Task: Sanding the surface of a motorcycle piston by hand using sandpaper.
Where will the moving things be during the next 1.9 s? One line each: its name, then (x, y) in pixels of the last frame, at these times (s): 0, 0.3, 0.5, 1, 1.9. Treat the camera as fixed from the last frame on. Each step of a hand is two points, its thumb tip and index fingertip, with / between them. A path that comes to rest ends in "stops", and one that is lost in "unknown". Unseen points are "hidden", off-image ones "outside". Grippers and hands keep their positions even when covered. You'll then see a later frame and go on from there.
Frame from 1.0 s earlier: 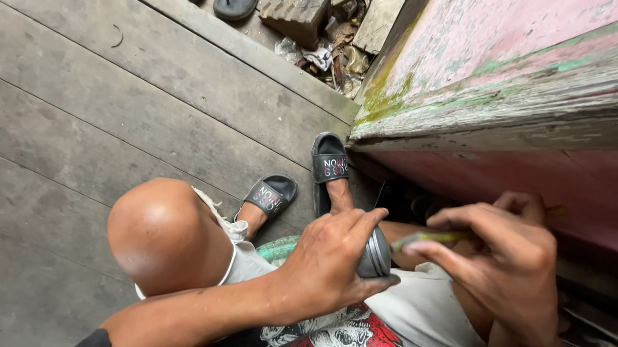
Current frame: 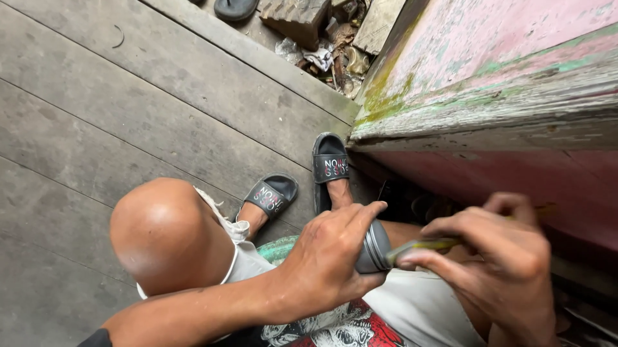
slim yellow-handled brush: (440, 243) (442, 242) (439, 238) (431, 254) (440, 250)
left hand: (378, 273)/(384, 203) (380, 278)/(384, 207) (382, 278)/(386, 207) (382, 285)/(386, 212) (378, 282)/(384, 210)

